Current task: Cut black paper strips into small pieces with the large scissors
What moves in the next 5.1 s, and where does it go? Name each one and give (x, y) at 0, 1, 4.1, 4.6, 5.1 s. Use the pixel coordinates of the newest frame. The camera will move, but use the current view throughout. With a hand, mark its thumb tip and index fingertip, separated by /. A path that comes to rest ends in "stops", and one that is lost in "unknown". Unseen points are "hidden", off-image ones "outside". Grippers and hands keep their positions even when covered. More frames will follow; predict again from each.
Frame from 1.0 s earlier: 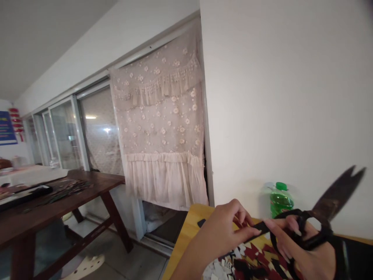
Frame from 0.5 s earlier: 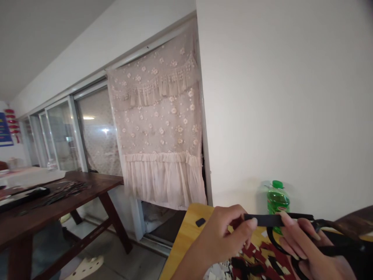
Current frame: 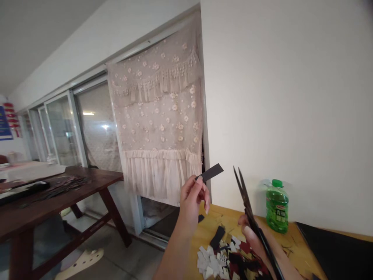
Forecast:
large black-handled scissors: (251, 216) (242, 216) hidden (229, 222) (229, 225)
black paper strip: (210, 173) (232, 187) (218, 198) stops
left hand: (201, 178)/(204, 191) (224, 189)/(223, 205) (203, 178)/(222, 185) stops

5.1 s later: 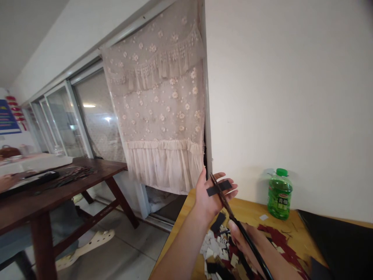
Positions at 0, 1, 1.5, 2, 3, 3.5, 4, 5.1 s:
large black-handled scissors: (230, 212) (230, 214) (226, 216) (225, 214) (253, 204) (260, 208) (245, 208) hidden
black paper strip: (219, 187) (216, 191) (215, 193) (217, 197) (222, 207) (225, 208) (227, 211) (228, 215)
left hand: (205, 169)/(223, 175) (207, 177)/(216, 180) (207, 181)/(211, 183) (210, 181)/(212, 191) (213, 177)/(217, 190) (213, 176)/(219, 189) (218, 177)/(222, 193) (221, 177)/(228, 192)
right hand: (225, 221)/(235, 240) (223, 220)/(236, 239) (219, 223)/(235, 244) (216, 223)/(227, 235) (226, 214)/(242, 218) (236, 209)/(250, 216) (231, 215)/(235, 214) unknown

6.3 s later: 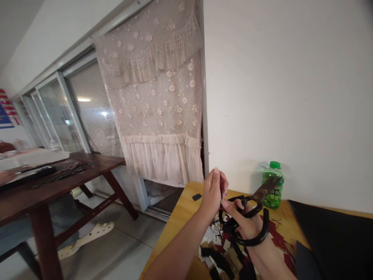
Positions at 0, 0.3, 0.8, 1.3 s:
large black-handled scissors: (258, 197) (258, 197) (272, 195) hidden
black paper strip: (223, 197) (223, 196) (238, 190) (241, 189)
left hand: (217, 168)/(225, 181) (219, 169)/(227, 182) (243, 202)/(244, 181) (246, 203)/(242, 174)
right hand: (223, 200)/(240, 210) (225, 199)/(240, 209) (239, 192)/(249, 203) unknown

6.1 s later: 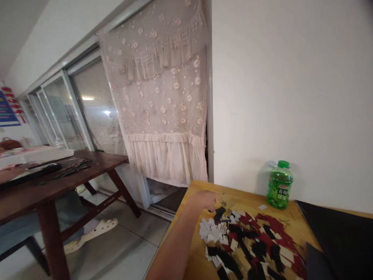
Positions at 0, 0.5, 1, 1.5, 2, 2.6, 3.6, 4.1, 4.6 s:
large black-handled scissors: hidden hidden (363, 199) (315, 187) (344, 193) (357, 195) (359, 190) (345, 185) (253, 193)
black paper strip: (219, 214) (219, 214) (235, 187) (258, 196) (267, 187) (264, 184) (266, 188) (261, 184) (225, 155)
left hand: (212, 215)/(217, 204) (213, 210)/(217, 200) (229, 196)/(227, 183) (256, 208)/(243, 191) (253, 186)/(249, 197) (252, 185)/(247, 194) (260, 196)/(252, 188) (252, 189)/(245, 185) (218, 163)/(214, 160)

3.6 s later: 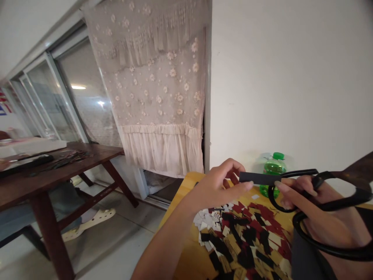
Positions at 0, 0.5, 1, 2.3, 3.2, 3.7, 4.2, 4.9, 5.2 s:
large black-handled scissors: (353, 179) (339, 174) (246, 183) (240, 184) (239, 185) stops
black paper strip: (260, 178) (256, 174) (220, 145) (233, 157) (233, 158) (230, 159) (235, 158) stops
left hand: (254, 186)/(246, 179) (246, 180)/(240, 176) (213, 153)/(209, 151) (223, 164)/(221, 163) (223, 167)/(219, 165) (221, 167)/(217, 165) (227, 156)/(225, 170) (223, 156)/(223, 173) (224, 157)/(223, 174)
right hand: (279, 186)/(305, 196) (277, 182)/(301, 194) (234, 192)/(235, 193) (232, 198)/(233, 199) (232, 199)/(232, 201) (231, 198)/(233, 204) (232, 195)/(234, 203) (229, 196)/(230, 202) (231, 197)/(230, 202)

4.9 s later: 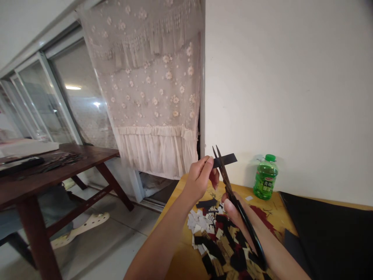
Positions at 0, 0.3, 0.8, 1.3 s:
black paper strip: (224, 160) (224, 161) (224, 162) (215, 166)
left hand: (214, 158)/(214, 175) (215, 160)/(215, 176) (217, 160)/(215, 177) (194, 152)/(222, 158)

